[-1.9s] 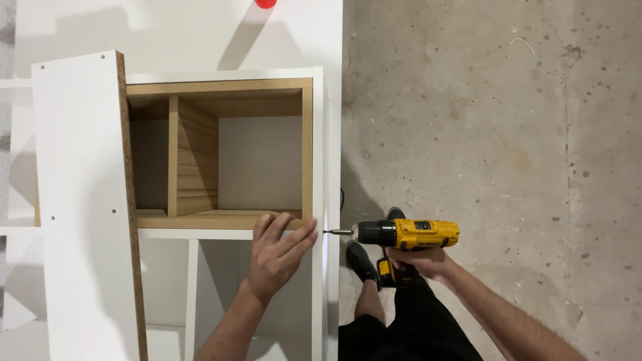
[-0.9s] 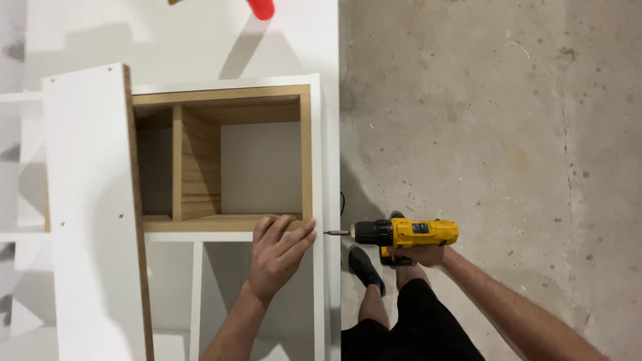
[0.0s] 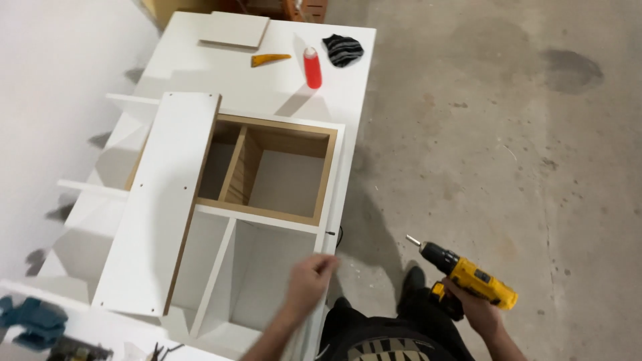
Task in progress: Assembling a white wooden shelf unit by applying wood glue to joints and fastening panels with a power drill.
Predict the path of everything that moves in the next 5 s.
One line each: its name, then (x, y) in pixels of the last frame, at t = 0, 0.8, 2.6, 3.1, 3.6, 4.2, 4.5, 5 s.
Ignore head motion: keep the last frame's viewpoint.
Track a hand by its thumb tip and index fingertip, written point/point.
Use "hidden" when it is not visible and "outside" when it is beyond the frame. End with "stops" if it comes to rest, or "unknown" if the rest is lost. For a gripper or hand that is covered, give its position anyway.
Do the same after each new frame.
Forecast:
yellow and black cordless drill: (469, 280) (483, 206) hidden hidden hidden (526, 302) (556, 278) (510, 212)
black screw: hidden hidden hidden hidden hidden (438, 317) (479, 292) (428, 211)
left hand: (334, 261)/(338, 257) (420, 202)/(415, 202) outside (193, 337)/(194, 332) outside (437, 323)/(431, 322) (479, 299)/(477, 296) (428, 214)/(430, 211)
right hand: (445, 282)/(451, 289) (471, 218)/(474, 211) unknown

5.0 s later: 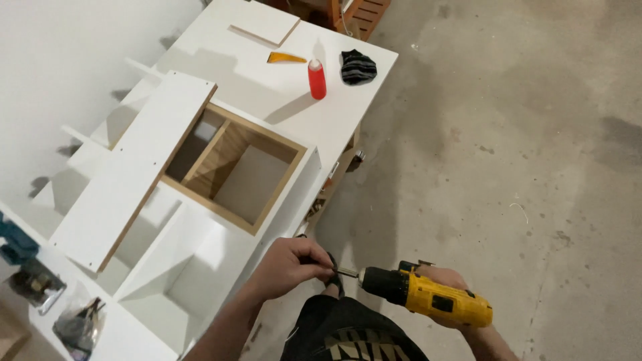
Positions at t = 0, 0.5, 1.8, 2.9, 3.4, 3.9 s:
yellow and black cordless drill: (425, 295) (406, 235) (375, 213) (371, 207) stops
black screw: (331, 270) (340, 185) (324, 193) (325, 184) stops
left hand: (331, 272)/(332, 270) (347, 187)/(345, 186) (277, 165)/(289, 140) (305, 192)/(289, 179) (301, 187)/(296, 174) (301, 185)/(300, 175)
right hand: (412, 299)/(414, 296) (388, 240)/(392, 242) (360, 218)/(358, 220) (355, 211)/(353, 211) stops

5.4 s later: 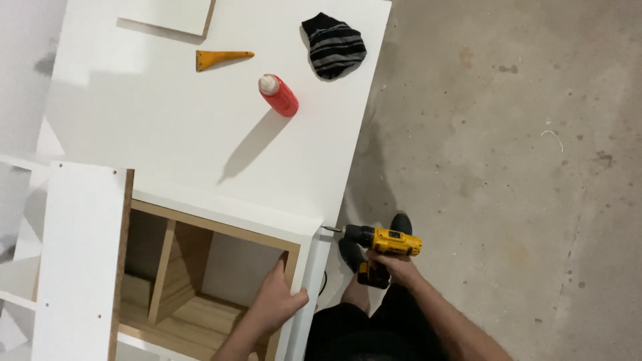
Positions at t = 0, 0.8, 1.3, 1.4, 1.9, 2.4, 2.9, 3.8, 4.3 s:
yellow and black cordless drill: (384, 243) (416, 265) (425, 335) (427, 352) outside outside outside outside outside
left hand: (307, 291)/(285, 261) outside outside outside outside outside outside outside outside
right hand: (370, 254)/(374, 249) (402, 276)/(424, 265) unknown

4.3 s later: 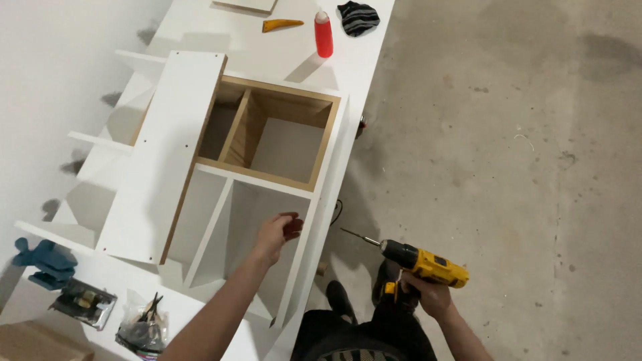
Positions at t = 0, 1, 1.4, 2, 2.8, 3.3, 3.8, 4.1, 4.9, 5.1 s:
yellow and black cordless drill: (425, 266) (388, 232) (384, 231) (382, 226) (378, 228) (374, 233) (372, 232) (372, 232) (388, 268) (393, 275)
black screw: (351, 233) (329, 211) (328, 212) (328, 208) (324, 212) (322, 216) hidden hidden hidden hidden
left hand: (288, 217)/(297, 216) (316, 233)/(314, 214) (320, 227)/(317, 209) (319, 229)/(318, 210) (315, 232)/(317, 216) (314, 234)/(317, 216) (315, 235)/(320, 227) (315, 234)/(319, 225) (332, 247)/(333, 235) (313, 254)/(324, 234)
right hand: (404, 273)/(405, 278) (372, 241)/(374, 247) (364, 238)/(370, 245) (364, 231)/(372, 241) (364, 238)/(367, 239) (360, 242)/(364, 239) (358, 240)/(366, 239) (358, 239)/(361, 237) (374, 268)/(390, 251) (378, 282)/(380, 277)

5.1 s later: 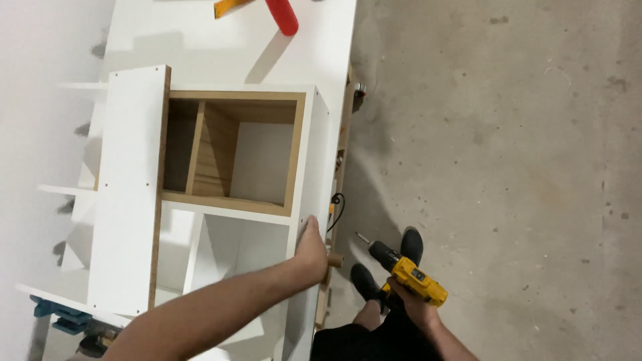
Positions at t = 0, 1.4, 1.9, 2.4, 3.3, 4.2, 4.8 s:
yellow and black cordless drill: (409, 275) hidden hidden outside outside outside outside
left hand: (309, 280)/(321, 251) outside (185, 311)/(183, 309) (168, 326)/(177, 313) outside outside outside

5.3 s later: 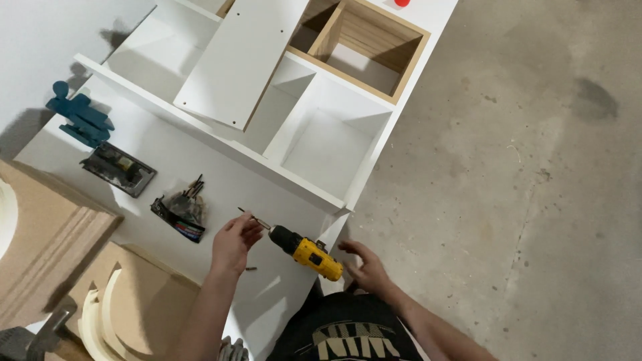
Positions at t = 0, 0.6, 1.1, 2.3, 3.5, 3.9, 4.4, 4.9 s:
yellow and black cordless drill: (308, 254) (308, 254) (308, 254) (308, 254) (301, 258) (328, 267) (417, 274) (416, 259)
black screw: (246, 213) hidden hidden hidden hidden (257, 232) (343, 230) (347, 219)
left hand: (250, 214)/(252, 219) (329, 209)/(330, 196) (333, 210)/(330, 198) (339, 215)/(337, 201) (341, 213)/(355, 201) (338, 213)/(355, 200) (334, 214)/(350, 203) (336, 212)/(358, 201)
right hand: (343, 262)/(343, 242) (359, 177)/(372, 175) (360, 177)/(371, 175) (361, 209)/(359, 200) (298, 267)/(296, 250) (317, 279)/(321, 276) (397, 282)/(399, 276) (386, 257)/(393, 268)

